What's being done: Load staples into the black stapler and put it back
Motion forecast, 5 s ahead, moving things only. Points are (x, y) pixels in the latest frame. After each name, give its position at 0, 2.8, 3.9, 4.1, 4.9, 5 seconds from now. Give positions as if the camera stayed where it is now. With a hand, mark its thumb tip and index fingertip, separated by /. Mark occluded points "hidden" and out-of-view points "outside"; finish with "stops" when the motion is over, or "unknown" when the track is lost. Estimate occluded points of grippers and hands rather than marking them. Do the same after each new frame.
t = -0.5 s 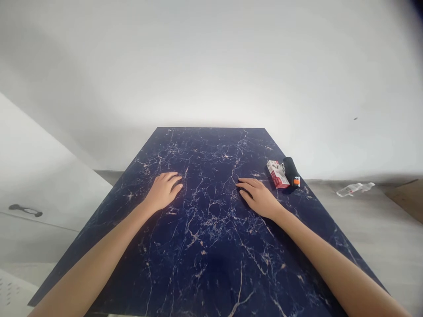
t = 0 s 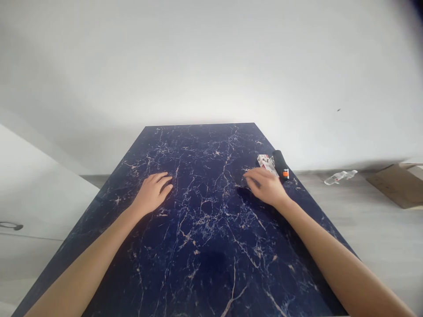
black stapler with orange button: (281, 164) (281, 164) (281, 164) (281, 164) (148, 170) (150, 167)

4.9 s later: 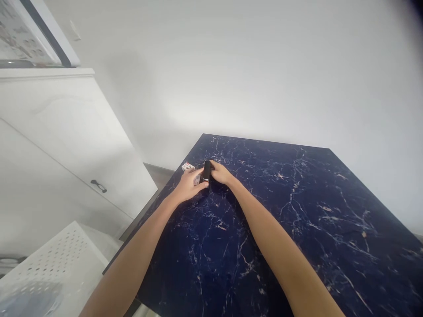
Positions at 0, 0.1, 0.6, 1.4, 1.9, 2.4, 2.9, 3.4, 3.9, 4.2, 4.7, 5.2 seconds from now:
red and white staple box: (197, 180) (197, 180) hidden hidden hidden hidden (201, 166) (206, 180) stops
left hand: (205, 181)/(204, 167) (205, 181)/(204, 169) (201, 174)/(203, 165) (200, 172)/(201, 165) (200, 174)/(200, 166) (194, 178)/(192, 169) (198, 175)/(203, 168) (191, 170)/(192, 167) (221, 189)/(225, 182) (271, 244)/(284, 231) (271, 242)/(293, 225) (272, 243)/(288, 226)
right hand: (212, 171)/(204, 167) (216, 170)/(209, 167) (227, 167)/(221, 168) (236, 163)/(230, 160) (228, 165)/(222, 161) (233, 165)/(229, 163) (224, 166)/(221, 167) (224, 166)/(219, 168) (237, 198)/(235, 181) (271, 255)/(265, 219) (269, 246)/(260, 215) (269, 245)/(259, 215)

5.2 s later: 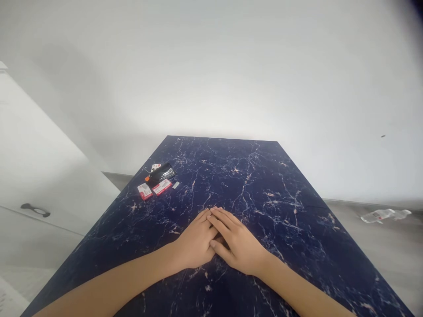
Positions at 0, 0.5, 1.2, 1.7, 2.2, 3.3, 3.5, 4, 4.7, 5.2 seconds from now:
black stapler with orange button: (160, 173) (160, 173) (166, 173) (210, 208) (212, 209) (210, 208) (210, 208) (210, 207) (210, 207) (213, 211)
red and white staple box: (162, 187) (162, 187) (162, 187) (206, 230) (212, 236) stops
red and white staple box: (145, 191) (145, 191) (145, 191) (186, 233) (188, 229) stops
white printed staple box: (156, 167) (156, 167) hidden hidden (200, 198) stops
strip of silver staples: (176, 185) (176, 185) (176, 185) (221, 219) hidden hidden (234, 238) (224, 251) (221, 248) (235, 216)
left hand: (220, 240)/(233, 220) (215, 233)/(226, 220) (163, 171)/(167, 164) (204, 219)/(216, 196) (199, 215)/(204, 192) (196, 212)/(201, 200) (196, 211)/(202, 199) (216, 259)/(223, 265) (213, 250)/(221, 249) (194, 212)/(203, 203)
right hand: (214, 243)/(206, 215) (215, 241)/(208, 215) (216, 234)/(208, 218) (223, 222)/(219, 205) (225, 215)/(221, 209) (240, 236)/(230, 237) (240, 238)/(232, 236) (224, 250)/(226, 252) (227, 254)/(222, 255) (245, 220)/(239, 218)

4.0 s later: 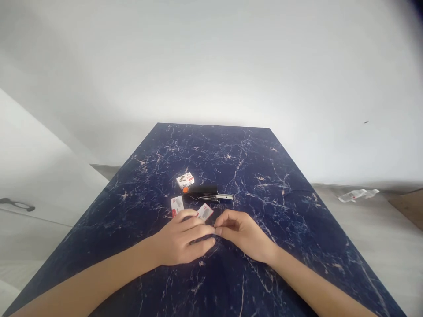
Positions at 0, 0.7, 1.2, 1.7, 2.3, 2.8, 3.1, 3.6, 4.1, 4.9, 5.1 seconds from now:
black stapler with orange button: (202, 191) (202, 191) (205, 195) (205, 196) (205, 196) (205, 195) (204, 196) (213, 197) (215, 202) (210, 218) (210, 218)
red and white staple box: (204, 212) (204, 212) (204, 212) (204, 212) (204, 212) (204, 212) (204, 212) (204, 212) (222, 230) (223, 229) (203, 213)
red and white staple box: (177, 205) (177, 205) (177, 205) (177, 205) (177, 205) (177, 205) (177, 205) (177, 205) (177, 205) (203, 218) (204, 221)
strip of silver staples: (215, 231) (212, 228) (226, 198) (225, 201) (225, 199) (225, 201) (225, 201) hidden hidden hidden hidden
left hand: (207, 238)/(214, 243) (205, 230)/(212, 229) (186, 197)/(195, 188) (186, 198)/(196, 189) (187, 200)/(196, 189) (182, 194)/(187, 190) (190, 202)/(195, 190) (203, 207)/(202, 193) (202, 237)/(206, 218) (204, 228)/(211, 199) (193, 198)/(198, 184)
right hand: (216, 230)/(217, 231) (219, 233)/(213, 234) (236, 202)/(230, 200) (234, 204)/(228, 202) (234, 204)/(228, 203) (230, 215)/(231, 211) (222, 228)/(223, 224) (219, 224)/(221, 223) (227, 216)/(228, 207) (230, 242)/(231, 231) (209, 224)/(209, 216)

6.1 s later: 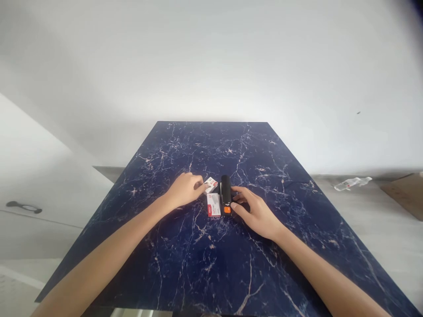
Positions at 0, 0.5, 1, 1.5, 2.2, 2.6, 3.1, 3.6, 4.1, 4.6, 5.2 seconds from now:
black stapler with orange button: (226, 194) (224, 193) (226, 192) (226, 192) (238, 188) (293, 170) (319, 167) (316, 173) stops
red and white staple box: (213, 205) (213, 205) (215, 205) (215, 205) (227, 201) (281, 182) (307, 177) (303, 180) stops
red and white staple box: (214, 216) (214, 216) (216, 216) (216, 216) (229, 211) (284, 189) (293, 188) (303, 187) stops
white printed staple box: (211, 185) (214, 185) (215, 187) (215, 188) (226, 184) (278, 171) (303, 167) (295, 167) stops
left hand: (210, 185)/(201, 191) (213, 182)/(206, 191) (212, 220)/(221, 177) (211, 221)/(222, 178) (225, 216)/(228, 171) (280, 195)/(280, 158) (307, 185)/(301, 156) (228, 175)/(232, 161) (218, 178)/(222, 173) stops
right hand: (234, 203)/(230, 190) (231, 205)/(226, 190) (232, 205)/(227, 190) (230, 209)/(227, 190) (239, 203)/(236, 184) (292, 181)/(291, 169) (320, 167)/(330, 159) (243, 184)/(246, 164) (213, 186)/(211, 168) (220, 181)/(211, 169) (221, 179)/(215, 173)

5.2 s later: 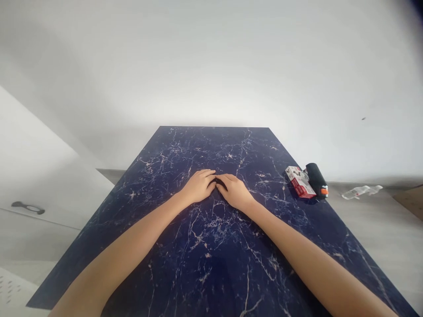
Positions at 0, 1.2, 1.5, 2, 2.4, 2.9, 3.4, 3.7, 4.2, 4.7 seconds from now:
black stapler with orange button: (317, 180) (317, 180) (317, 180) (317, 180) (318, 182) (267, 173) (172, 171) (165, 171) (164, 167) (159, 169)
red and white staple box: (303, 187) (303, 187) (303, 187) (303, 187) (303, 188) (256, 181) (165, 176) (158, 178) (154, 178) hidden
red and white staple box: (304, 195) (304, 195) (304, 195) (304, 195) (304, 196) (255, 188) hidden hidden hidden hidden
white printed staple box: (295, 173) (295, 173) (295, 173) (295, 173) (295, 175) (252, 169) (167, 165) (160, 163) (159, 164) hidden
left hand: (215, 181)/(219, 176) (215, 181)/(219, 178) (215, 181)/(219, 178) (216, 182)/(219, 178) (215, 182)/(219, 179) (180, 184)/(188, 179) (161, 173)/(168, 170) (159, 176)/(162, 172) (163, 179)/(164, 172) (152, 175)/(152, 169)
right hand: (219, 183)/(213, 177) (219, 184)/(214, 179) (219, 184)/(213, 178) (304, 143)/(309, 135) (304, 170)/(309, 164) (260, 165)/(261, 155) (171, 163)/(176, 158) (168, 156)/(166, 158) (172, 154)/(168, 162) (180, 162)/(173, 159)

